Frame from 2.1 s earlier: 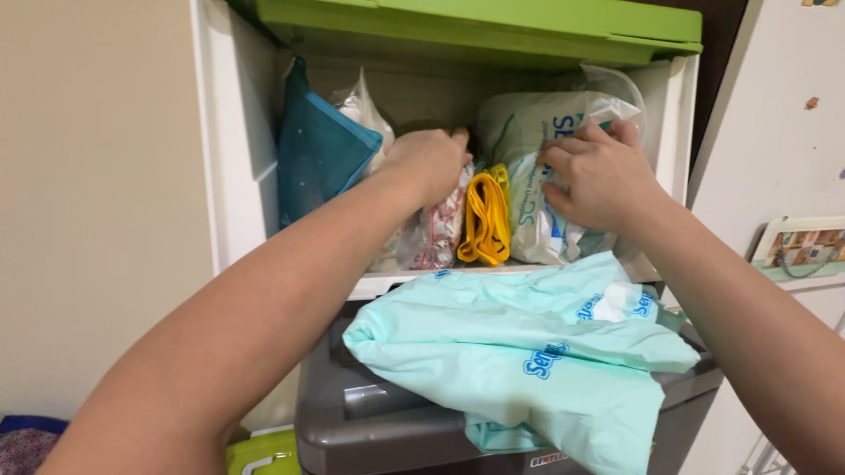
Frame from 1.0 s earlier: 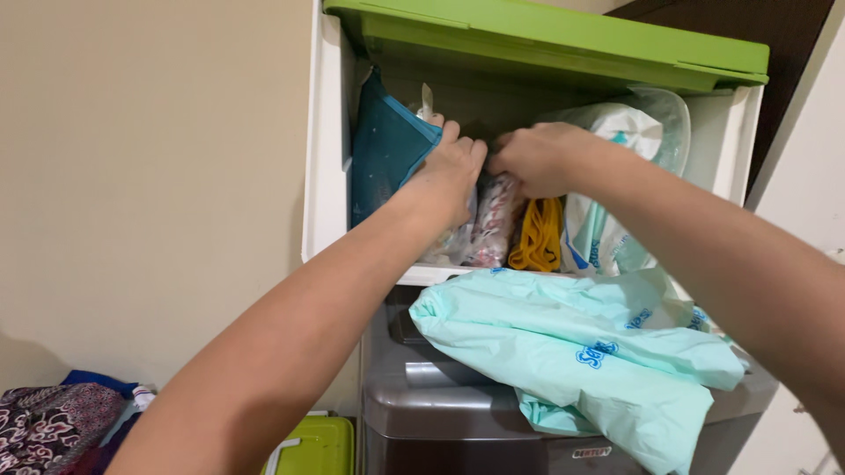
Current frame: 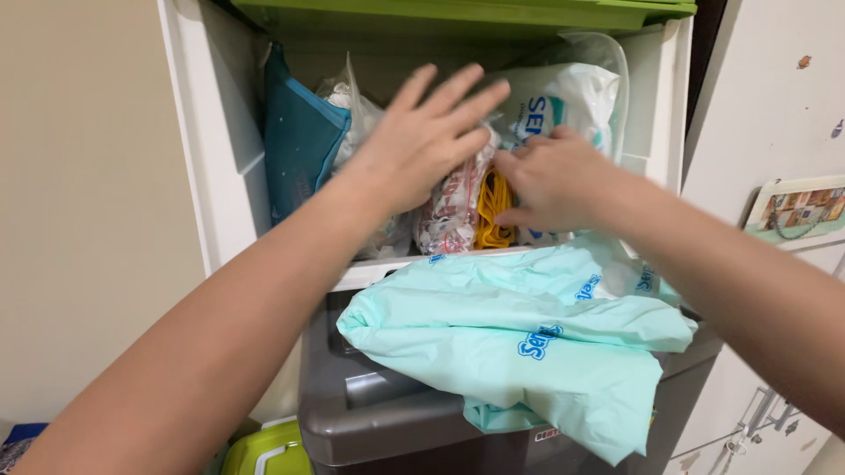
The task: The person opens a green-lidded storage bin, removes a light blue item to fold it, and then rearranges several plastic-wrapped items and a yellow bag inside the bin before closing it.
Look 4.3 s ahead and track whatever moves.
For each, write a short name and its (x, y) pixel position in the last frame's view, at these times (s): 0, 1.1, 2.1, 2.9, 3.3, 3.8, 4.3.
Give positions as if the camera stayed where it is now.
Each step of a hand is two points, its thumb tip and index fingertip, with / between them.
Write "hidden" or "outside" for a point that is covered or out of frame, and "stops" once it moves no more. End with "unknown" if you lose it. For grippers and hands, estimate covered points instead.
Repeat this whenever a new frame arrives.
mint green Sensi underpad: (528, 336) (528, 336) outside outside outside outside outside
white and teal Sensi package: (561, 119) (565, 162) (565, 162) hidden hidden hidden hidden
left hand: (448, 151)/(488, 124) (487, 278)/(517, 213) outside outside outside outside outside
right hand: (501, 229)/(506, 168) (632, 356)/(567, 250) outside outside outside unknown

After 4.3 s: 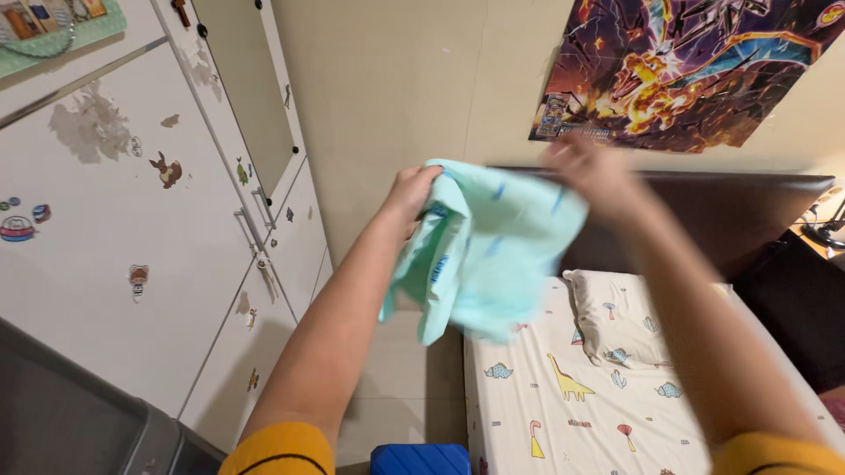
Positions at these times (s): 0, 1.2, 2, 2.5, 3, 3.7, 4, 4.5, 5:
mint green Sensi underpad: (486, 248) (457, 216) (431, 261) (455, 246) (478, 264) (472, 236) (497, 197) (453, 240) (401, 265)
left hand: (438, 168)/(447, 175) (319, 138)/(327, 131) (452, 133)/(459, 122) (356, 225)/(359, 206) (339, 217)/(372, 194) (321, 177)/(318, 168) (382, 214)/(372, 193) (361, 170)/(369, 179) (333, 161)/(341, 169)
right hand: (554, 157)/(557, 154) (652, 133)/(661, 128) (472, 164)/(477, 107) (537, 105)/(532, 102) (598, 151)/(576, 130) (640, 118)/(639, 112) (693, 48)/(689, 48) (598, 204)/(561, 206) (500, 288)/(502, 246)

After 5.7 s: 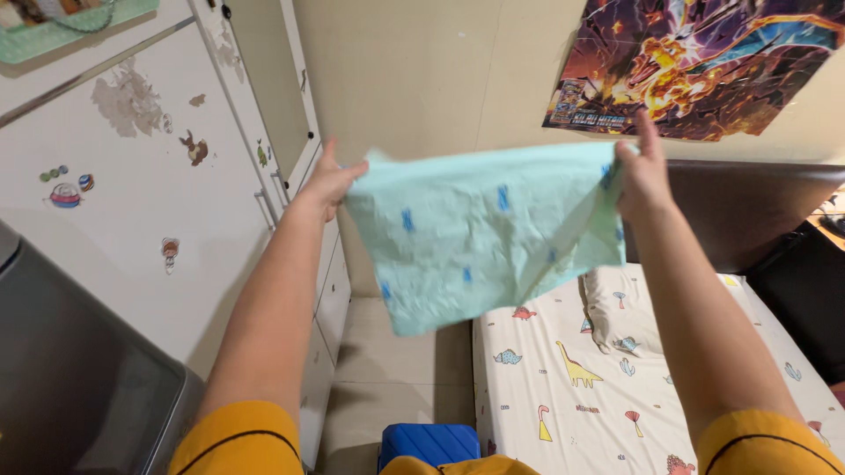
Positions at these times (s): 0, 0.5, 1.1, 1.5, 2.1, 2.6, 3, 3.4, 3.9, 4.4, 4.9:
mint green Sensi underpad: (488, 231) (505, 177) (500, 176) (513, 113) (535, 195) (503, 208) (447, 170) (479, 207) (487, 165) (493, 179) (487, 185)
left hand: (370, 157)/(345, 133) (363, 97)/(357, 87) (366, 90)/(356, 72) (319, 26)/(312, 20) (481, 21)/(487, 28) (464, 63)/(463, 60) (452, 41)/(447, 36) (443, 178)/(444, 167) (436, 165)/(431, 122) (405, 108)/(424, 100) (416, 133)/(415, 134)
right hand: (620, 144)/(640, 109) (664, 116)/(665, 89) (691, 104)/(693, 88) (774, 39)/(779, 29) (587, 32)/(598, 9) (508, 71)/(512, 50) (506, 156)/(510, 108) (549, 117)/(543, 89) (547, 155)/(538, 137) (569, 137)/(569, 129) (567, 152)/(560, 148)

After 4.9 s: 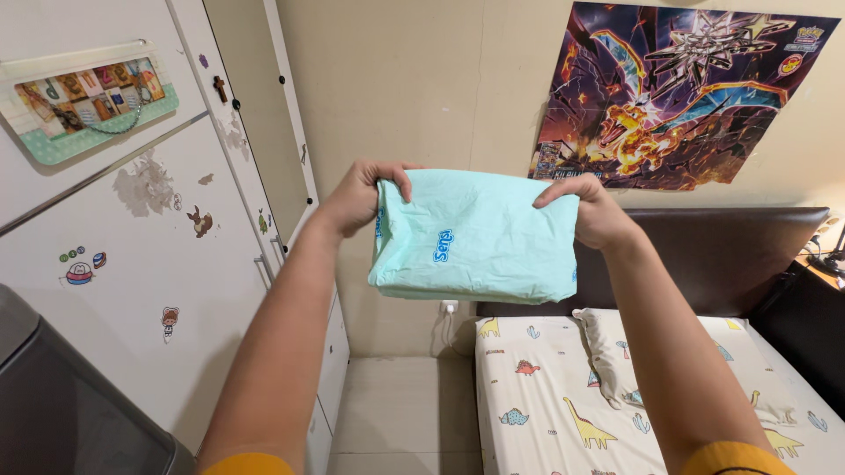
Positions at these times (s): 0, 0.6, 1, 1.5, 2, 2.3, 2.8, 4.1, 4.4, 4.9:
mint green Sensi underpad: (475, 237) (462, 206) (475, 201) (458, 201) (375, 218) (205, 220) hidden outside outside hidden
left hand: (408, 195)/(407, 197) (455, 201)/(444, 168) (462, 189)/(451, 164) (417, 134)/(417, 127) (350, 116)/(321, 40) outside unknown
right hand: (544, 205)/(537, 201) (526, 141)/(531, 114) (527, 147)/(546, 128) (480, 171)/(486, 135) (357, 155)/(348, 133) (189, 178)/(163, 101) unknown

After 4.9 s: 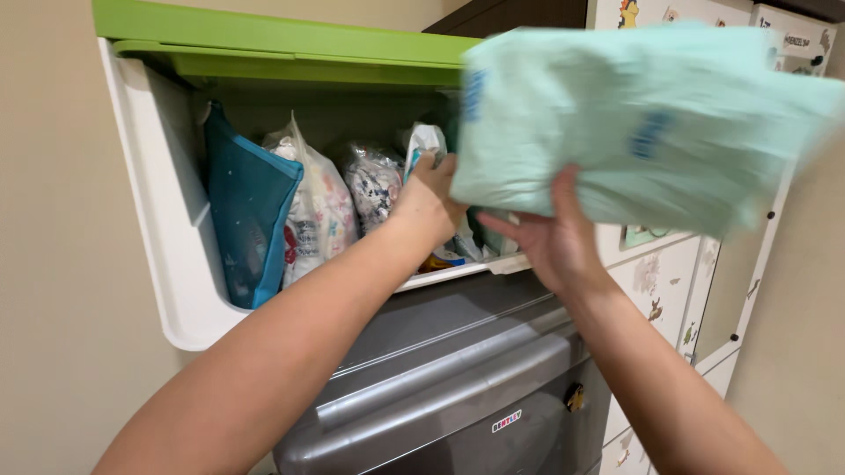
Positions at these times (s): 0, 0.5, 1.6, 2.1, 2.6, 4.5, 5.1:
mint green Sensi underpad: (634, 129) (527, 137) (528, 224) (583, 70) outside hidden (660, 130)
clear plastic bag bundle of navy and mint items: (491, 235) hidden (501, 125) (503, 212) (514, 162) (444, 345) (407, 356)
white and teal Sensi package: (428, 165) (402, 166) (439, 156) stops
left hand: (457, 204)/(463, 191) (429, 219)/(434, 200) (457, 165)/(482, 148) (457, 126)/(445, 64) outside unknown
right hand: (577, 169)/(535, 154) (490, 198)/(495, 178) (493, 168)/(523, 119) (478, 165)/(502, 124) (558, 181)/(541, 157) (515, 278)/(517, 196) (548, 236)/(548, 194)

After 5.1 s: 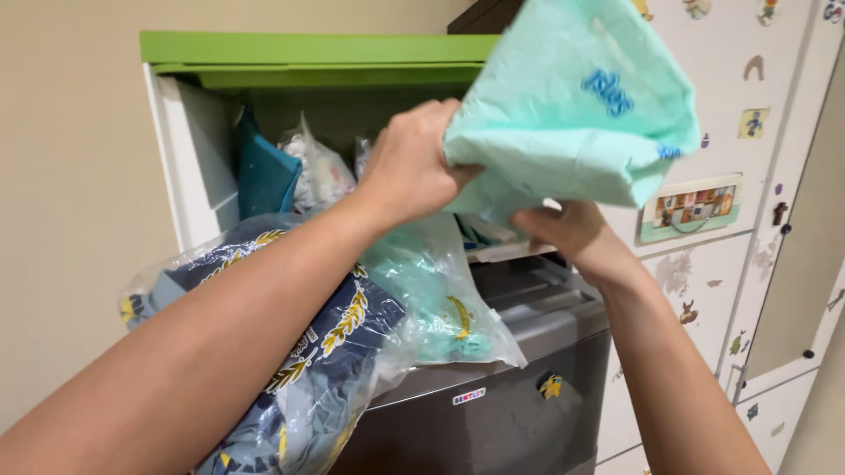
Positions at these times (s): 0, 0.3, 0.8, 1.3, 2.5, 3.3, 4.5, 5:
mint green Sensi underpad: (574, 119) (596, 142) (528, 142) (487, 145) (482, 160) (475, 178) stops
clear plastic bag bundle of navy and mint items: (350, 330) (350, 330) (350, 330) (350, 330) (350, 330) (339, 321) (543, 192) (615, 201)
plastic-wrapped red and black patterned cloth: (364, 156) (364, 156) (364, 156) (364, 156) (364, 156) hidden hidden (377, 205)
left hand: (478, 164)/(466, 126) (515, 175)/(522, 122) (503, 156)/(501, 140) (463, 183)/(462, 165) (457, 167)/(461, 137) (398, 194)/(368, 176) (609, 60)/(660, 8) (395, 204)/(390, 181)
right hand: (511, 217)/(523, 180) (546, 215)/(554, 167) (513, 211)/(522, 178) (462, 235)/(460, 213) (468, 175)/(485, 120) (389, 277)/(428, 197) (541, 201)/(519, 173) (639, 145)/(664, 97)

